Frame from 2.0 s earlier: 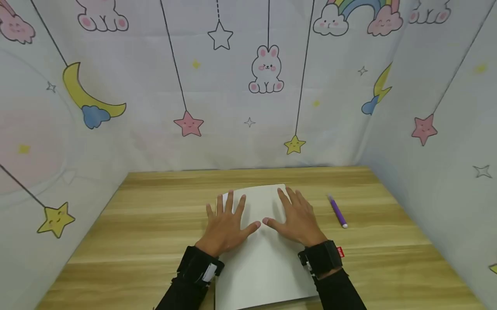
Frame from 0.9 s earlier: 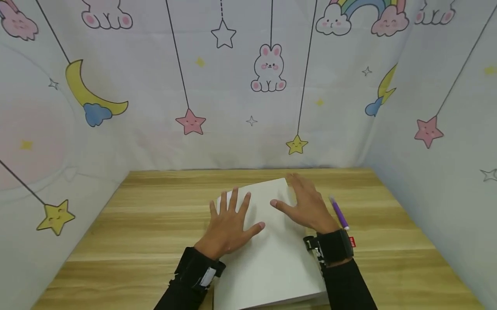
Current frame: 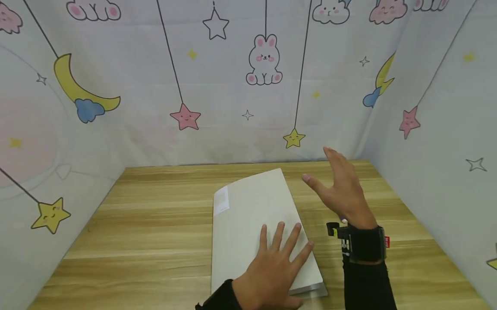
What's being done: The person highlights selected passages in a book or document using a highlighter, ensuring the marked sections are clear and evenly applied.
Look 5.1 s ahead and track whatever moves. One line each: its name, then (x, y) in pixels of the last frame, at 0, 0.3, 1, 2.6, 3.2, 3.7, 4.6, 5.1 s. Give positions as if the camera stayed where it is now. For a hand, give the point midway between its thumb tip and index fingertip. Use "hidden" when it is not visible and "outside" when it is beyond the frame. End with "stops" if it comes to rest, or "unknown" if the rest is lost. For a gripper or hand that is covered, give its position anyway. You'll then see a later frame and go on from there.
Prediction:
white folder: (261, 236) (262, 236) (258, 225) (224, 224) (217, 226) (216, 227) stops
left hand: (303, 268) (296, 265) (278, 239) (193, 198) (132, 212) unknown

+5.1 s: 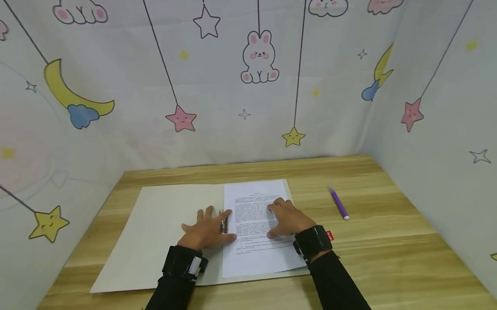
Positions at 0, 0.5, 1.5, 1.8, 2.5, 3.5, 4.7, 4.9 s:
purple highlighter pen: (339, 203) (339, 203) (338, 200) (337, 202) (303, 188) (283, 190) (290, 187) (289, 187)
translucent pen cap: (331, 189) (331, 189) (332, 189) (329, 189) (284, 183) (257, 204) (262, 203) (262, 203)
left hand: (229, 223) (232, 222) (234, 219) (234, 215) (246, 207) (260, 209) stops
right hand: (263, 220) (266, 220) (332, 201) (334, 208) (308, 191) (259, 202) (266, 197) (265, 196)

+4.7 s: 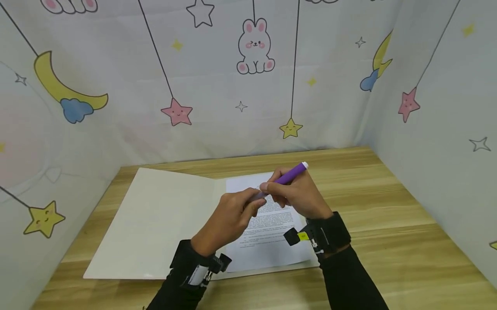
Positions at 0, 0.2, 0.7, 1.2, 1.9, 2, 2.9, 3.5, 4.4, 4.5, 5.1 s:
purple highlighter pen: (287, 178) (285, 178) (286, 177) (321, 169) (377, 158) (371, 158) (357, 158) (354, 158) (344, 160) (342, 160) (322, 163)
translucent pen cap: (258, 195) (258, 195) (259, 194) (225, 186) (280, 277) (282, 278) (279, 294) hidden hidden hidden (274, 294)
left hand: (260, 202) (258, 202) (260, 200) (227, 192) (277, 277) (279, 280) (276, 290) (271, 288) (274, 290) (278, 282) (232, 215)

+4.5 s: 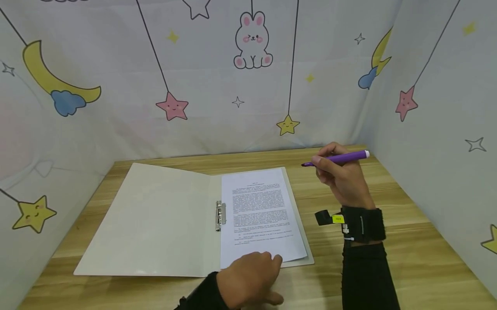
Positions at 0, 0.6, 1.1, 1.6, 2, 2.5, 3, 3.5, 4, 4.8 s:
purple highlighter pen: (337, 159) (317, 162) (284, 173) (255, 172) (255, 180) stops
left hand: (270, 280) (227, 212) (234, 215) (236, 217) stops
right hand: (310, 159) (293, 163) (263, 174) (239, 176) (240, 184) (240, 186) (239, 188) (240, 187) stops

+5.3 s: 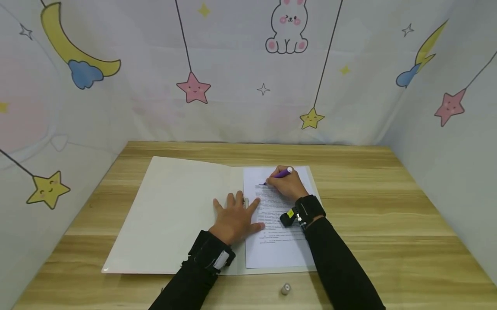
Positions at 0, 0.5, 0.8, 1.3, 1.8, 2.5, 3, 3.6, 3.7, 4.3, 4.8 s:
purple highlighter pen: (279, 176) (280, 176) (281, 176) (283, 175) (284, 175) (286, 176) (288, 175) (291, 175) stops
right hand: (264, 180) (265, 180) (266, 180) (268, 180) (270, 180) (273, 180) (274, 180) (276, 180) stops

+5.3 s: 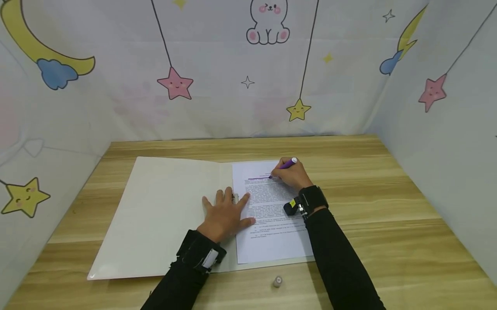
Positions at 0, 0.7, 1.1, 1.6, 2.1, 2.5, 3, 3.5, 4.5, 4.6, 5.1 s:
purple highlighter pen: (283, 168) (285, 168) (286, 167) (288, 167) (289, 167) (290, 167) (292, 166) (292, 166) (296, 166) stops
right hand: (270, 173) (272, 173) (273, 173) (274, 173) (276, 172) (277, 172) (278, 172) (279, 172) (282, 172) stops

